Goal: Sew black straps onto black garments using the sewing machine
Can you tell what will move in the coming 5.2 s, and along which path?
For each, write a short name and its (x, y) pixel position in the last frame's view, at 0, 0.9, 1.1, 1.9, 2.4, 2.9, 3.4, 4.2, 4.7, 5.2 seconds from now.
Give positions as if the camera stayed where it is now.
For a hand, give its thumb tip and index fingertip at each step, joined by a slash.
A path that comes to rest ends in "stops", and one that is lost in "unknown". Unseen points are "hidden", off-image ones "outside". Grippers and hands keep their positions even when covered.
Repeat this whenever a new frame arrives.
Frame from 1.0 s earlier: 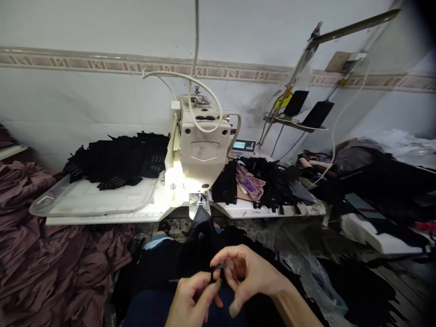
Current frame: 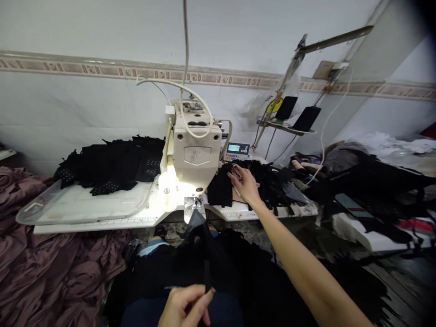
black garment: (198, 254) (201, 258) (202, 255) (204, 257) (205, 254) (190, 253) (195, 255) (205, 255) (207, 253) (196, 254)
black strap: (207, 275) (202, 230) (203, 227) (204, 224) (204, 220) (196, 222) (203, 224) (203, 209) (202, 209) hidden
left hand: (212, 289)/(207, 324) (198, 231)/(201, 215) (199, 234)/(202, 220) (195, 228)/(204, 217) (194, 226)/(202, 212) (185, 225)/(181, 230) (192, 228)/(189, 234) (199, 237)/(204, 222) (200, 227)/(201, 211) (165, 253)/(166, 259)
right hand: (229, 173)/(232, 168) (201, 278)/(209, 284) (202, 259)/(207, 265) (208, 226)/(202, 233) (207, 223)/(201, 230) (202, 232)/(199, 242) (202, 231)/(205, 219) (202, 195)/(201, 195) (199, 189)/(198, 188) unknown

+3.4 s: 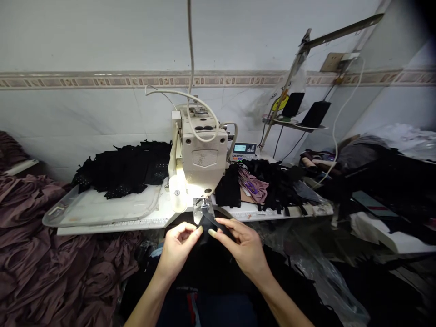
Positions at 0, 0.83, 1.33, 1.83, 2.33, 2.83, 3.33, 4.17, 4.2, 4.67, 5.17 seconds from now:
black garment: (206, 256) (216, 256) (219, 255) (207, 255) (200, 256) (224, 280) (222, 269) (219, 263) (218, 262) (218, 257) (212, 257)
black strap: (213, 225) (212, 210) (211, 211) hidden hidden hidden hidden hidden hidden hidden hidden
left hand: (202, 229)/(200, 235) (210, 238)/(214, 223) (211, 228)/(210, 212) (177, 254)/(179, 260) (173, 236)/(177, 229) (222, 279)/(220, 281) (210, 254)/(215, 246) (213, 241)/(215, 225) (213, 241)/(215, 225) (216, 233)/(216, 216) (210, 233)/(214, 215)
right hand: (213, 232)/(214, 220) (210, 197)/(209, 197) (207, 190)/(206, 190) unknown

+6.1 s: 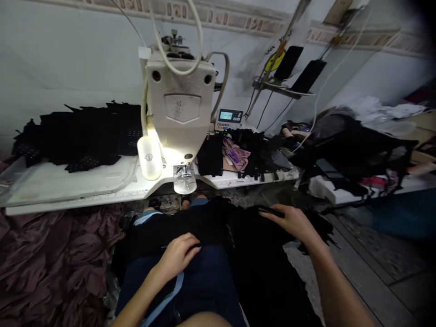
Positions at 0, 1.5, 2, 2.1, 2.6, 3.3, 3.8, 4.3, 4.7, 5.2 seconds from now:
black garment: (181, 232) (199, 245) (195, 237) (192, 242) (185, 242) (192, 223) (197, 222) (199, 224) (205, 218) (190, 217)
left hand: (200, 247)/(203, 246) (209, 234)/(209, 218) (189, 249)/(192, 234) (183, 259)/(187, 260) (153, 260)/(157, 253) (185, 200)/(185, 209) (188, 206)/(197, 192) (193, 204)/(197, 189) (197, 200)/(197, 185) (176, 195)/(175, 182)
right hand: (263, 218)/(267, 218) (212, 223)/(202, 221) (222, 235)/(220, 240) unknown

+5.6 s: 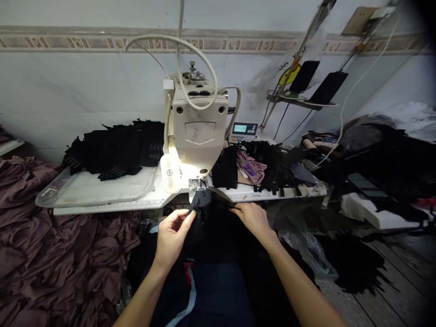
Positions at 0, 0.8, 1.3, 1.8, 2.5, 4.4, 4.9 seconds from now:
black garment: (210, 227) (214, 249) (216, 241) (215, 238) (214, 236) (201, 229) (201, 229)
black strap: hidden hidden hidden hidden hidden (287, 147) (277, 145)
left hand: (194, 215)/(194, 215) (221, 243)/(219, 238) (203, 223)/(209, 219) (205, 214)/(210, 197) (199, 217)/(207, 197) unknown
right hand: (232, 209)/(233, 210) (222, 232)/(218, 220) (217, 203)/(218, 209) (206, 183)/(209, 182) (226, 232)/(233, 242) (285, 142)/(289, 150) (274, 140)/(279, 145)

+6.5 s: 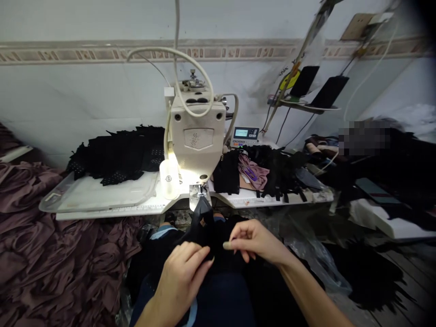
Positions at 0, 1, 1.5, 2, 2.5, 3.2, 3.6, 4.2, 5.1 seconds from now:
black garment: (204, 238) (205, 237) (210, 243) (209, 245) (210, 247) (199, 240) (198, 244) (207, 244) (213, 242)
black strap: (218, 249) (203, 204) (206, 205) (208, 207) (208, 210) (205, 211) (206, 215) (207, 207) (207, 198)
left hand: (206, 260)/(212, 252) (196, 221)/(209, 209) (193, 224)/(207, 210) (197, 218)/(211, 205) (197, 216)/(208, 201) (191, 211)/(187, 213) (197, 215)/(194, 224) (201, 217)/(202, 219) (202, 218)/(203, 202)
right hand: (223, 242)/(229, 245) (199, 196)/(203, 199) (203, 198)/(207, 197) (210, 199)/(209, 201) (212, 214)/(208, 222) (213, 214)/(211, 222) (200, 227)/(209, 217) (208, 193)/(210, 194) (208, 179)/(207, 180)

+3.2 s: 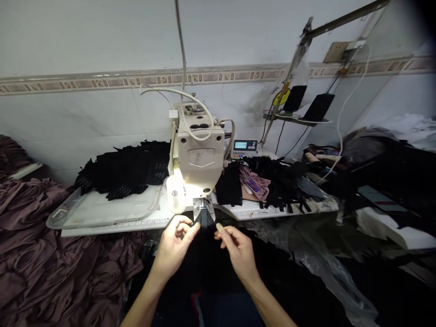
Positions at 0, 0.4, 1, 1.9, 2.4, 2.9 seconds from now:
black garment: (206, 254) (205, 258) (214, 258) (219, 256) (219, 253) (211, 264)
black strap: (211, 224) (212, 229) (212, 220) (211, 211) (230, 220) hidden
left hand: (197, 225)/(192, 226) (202, 229)/(200, 238) (206, 230)/(207, 233) (207, 231)/(208, 215) (184, 270)/(180, 280) (174, 252)/(171, 256)
right hand: (218, 227)/(216, 236) (206, 241)/(214, 231) (213, 206)/(214, 207) (211, 192)/(211, 193) (232, 232)/(232, 236) (245, 249)/(251, 253)

